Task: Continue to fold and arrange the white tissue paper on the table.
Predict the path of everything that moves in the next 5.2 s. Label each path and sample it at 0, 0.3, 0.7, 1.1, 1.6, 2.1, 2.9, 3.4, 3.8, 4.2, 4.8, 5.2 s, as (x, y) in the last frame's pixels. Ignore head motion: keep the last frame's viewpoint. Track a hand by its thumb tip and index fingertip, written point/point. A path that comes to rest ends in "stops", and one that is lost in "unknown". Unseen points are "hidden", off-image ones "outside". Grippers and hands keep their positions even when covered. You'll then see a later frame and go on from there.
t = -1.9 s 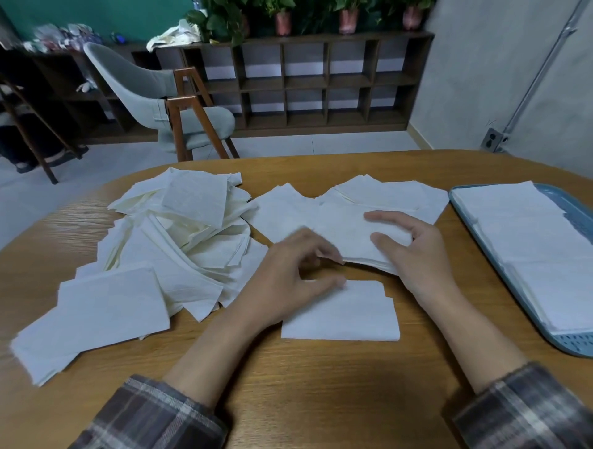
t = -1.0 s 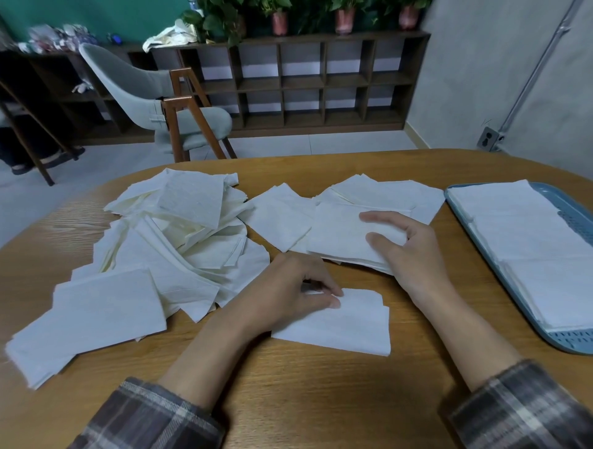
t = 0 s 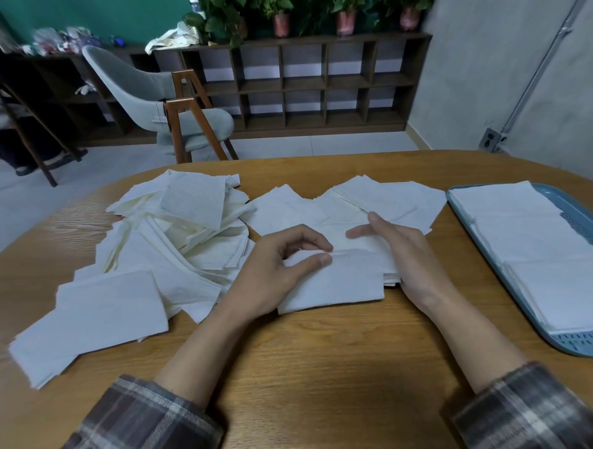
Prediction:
stack of folded white tissues: (361, 243) (382, 256) (384, 270) (383, 270) (383, 271) (354, 257) (341, 256) (340, 258) (344, 250) (370, 225) (363, 221) (346, 218)
white tissue sheet: (280, 207) (280, 207) (280, 207) (280, 207) (280, 207) (280, 207) (280, 207) (280, 207) (280, 207) (282, 217) (287, 235) (315, 249)
left hand: (327, 258)/(326, 253) (321, 251)/(325, 249) (332, 263)/(332, 252) (324, 259)/(320, 253) (311, 247)/(313, 251) (317, 243)/(308, 233) (310, 239)/(302, 220) (322, 244)/(317, 223) (310, 241)/(306, 214) (311, 260)/(311, 236) (313, 265)/(330, 255) (315, 252)/(333, 229)
right hand: (371, 213)/(349, 234) (367, 216)/(348, 235) (352, 236)/(342, 250) (351, 236)/(342, 249) (351, 236)/(344, 250) (347, 246)/(339, 243) (352, 239)/(359, 194) (354, 237)/(363, 189) (359, 247)/(347, 233) (392, 226)/(382, 208) (383, 230)/(370, 208) (361, 253)/(344, 227)

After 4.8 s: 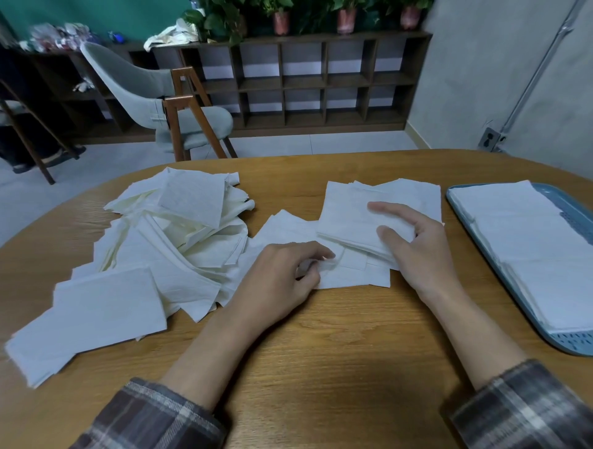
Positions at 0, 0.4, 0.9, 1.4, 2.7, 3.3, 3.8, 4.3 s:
stack of folded white tissues: (363, 219) (346, 217) (358, 224) (356, 266) (364, 220) (359, 223) (352, 226) (342, 225)
white tissue sheet: (287, 233) (315, 248) (326, 238) (325, 243) hidden hidden hidden hidden
white tissue sheet: hidden hidden hidden hidden (311, 248) (308, 252) (319, 262) (324, 267)
left hand: (313, 263)/(330, 253) (315, 251)/(333, 228) (326, 248)/(317, 210) (311, 232)/(300, 202) (328, 277)/(323, 246) (327, 268)/(327, 270) (342, 288)/(347, 294) (323, 265)/(332, 278)
right hand: (383, 229)/(370, 207) (361, 252)/(344, 226) (350, 242)/(352, 241) (356, 240)/(347, 226) (381, 227)/(375, 207) (377, 231)/(370, 211) (373, 232)/(363, 214) (368, 240)/(350, 217)

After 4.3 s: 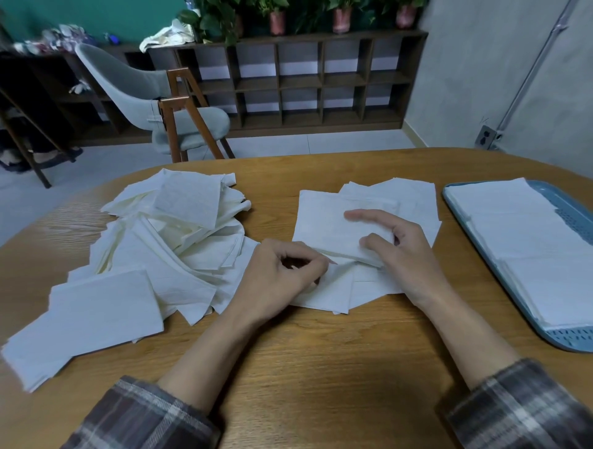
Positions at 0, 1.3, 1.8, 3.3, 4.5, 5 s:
stack of folded white tissues: (338, 225) (344, 270) (348, 270) (340, 236) (340, 227) (344, 232)
white tissue sheet: (320, 267) (316, 250) (322, 252) hidden hidden hidden
white tissue sheet: (329, 294) (329, 294) (329, 294) (329, 294) (328, 278) (326, 265)
left hand: (320, 265)/(328, 278) (303, 229)/(290, 204) (296, 236)/(307, 235) (319, 253)/(303, 202) (321, 247)/(318, 249) (324, 245)/(313, 229)
right hand: (364, 239)/(346, 217) (342, 244)/(337, 228) (347, 240)/(341, 225) (360, 238)/(349, 221) (360, 227)/(350, 220) (348, 234)/(348, 237)

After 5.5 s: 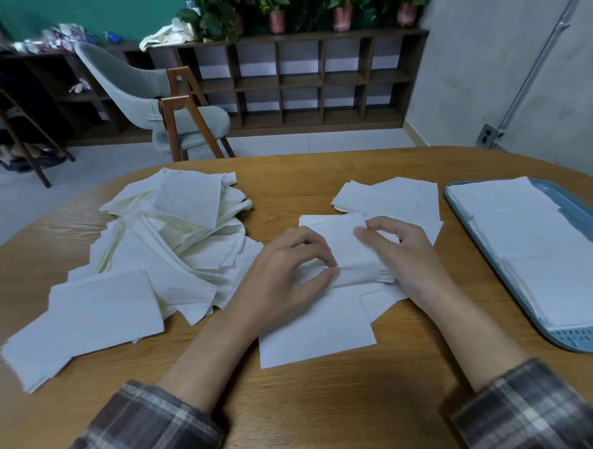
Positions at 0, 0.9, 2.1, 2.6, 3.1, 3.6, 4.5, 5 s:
stack of folded white tissues: (343, 239) (328, 262) (342, 242) (344, 240) (343, 238) (368, 259) (342, 273) (337, 258)
white tissue sheet: (320, 331) (320, 331) (320, 331) (319, 343) (332, 318) (319, 283) (327, 261) hidden
left hand: (334, 268)/(331, 265) (314, 238)/(310, 224) (325, 257)/(314, 222) (339, 299)/(338, 297) (334, 271)/(334, 275) (315, 236)/(314, 234) (316, 240)/(305, 214) (307, 233)/(299, 215)
right hand: (357, 224)/(355, 228) (337, 244)/(336, 199) (360, 238)/(348, 222) (364, 237)/(352, 221) (362, 238)/(349, 222) (346, 234)/(337, 243) (341, 239)/(341, 204) (363, 218)/(348, 201)

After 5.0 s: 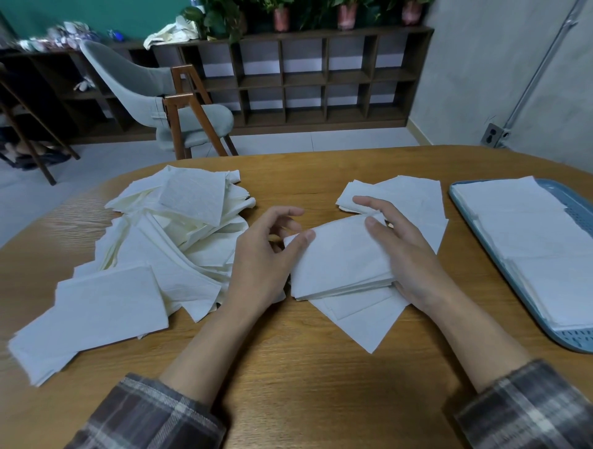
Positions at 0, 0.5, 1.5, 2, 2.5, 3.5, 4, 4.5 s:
stack of folded white tissues: (341, 256) (337, 246) (361, 227) (355, 229) (351, 226) (369, 252) (344, 263) (343, 248)
white tissue sheet: (352, 304) (352, 304) (352, 304) (358, 281) (340, 260) (332, 226) (337, 248) hidden
left hand: (311, 231)/(304, 213) (315, 238)/(304, 201) (359, 293)/(348, 259) (351, 292)/(351, 288) (320, 254)/(328, 265) (304, 223)/(289, 199) (315, 235)/(303, 214) (303, 221)/(291, 204)
right hand: (367, 217)/(352, 199) (367, 209)/(369, 182) (373, 230)/(369, 207) (370, 231)/(363, 211) (375, 233)/(358, 216) (370, 217)/(361, 215) (358, 225)/(347, 214) (369, 214)/(367, 180)

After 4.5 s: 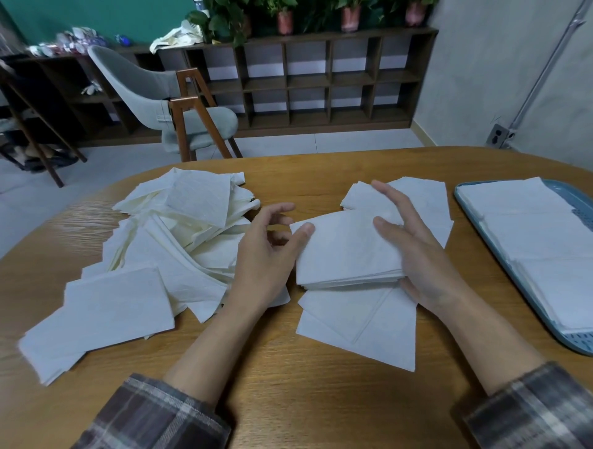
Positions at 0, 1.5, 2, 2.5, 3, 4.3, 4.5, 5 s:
stack of folded white tissues: (347, 249) (372, 216) (373, 215) (395, 241) (366, 264) (350, 236) (343, 243) (345, 238)
white tissue sheet: (345, 310) (352, 287) (356, 292) (343, 256) (339, 237) hidden hidden hidden
left hand: (308, 223)/(296, 205) (332, 265)/(335, 261) (336, 273)/(335, 274) (320, 236)/(322, 234) (316, 235)/(305, 203) (315, 213)/(316, 202) (321, 233)/(298, 186) (323, 235)/(302, 184)
right hand: (373, 215)/(371, 181) (393, 217)/(384, 201) (395, 216)/(386, 199) (386, 203)/(365, 214) (367, 223)/(355, 212) (374, 217)/(382, 176) (359, 223)/(374, 176) (356, 242)/(348, 213)

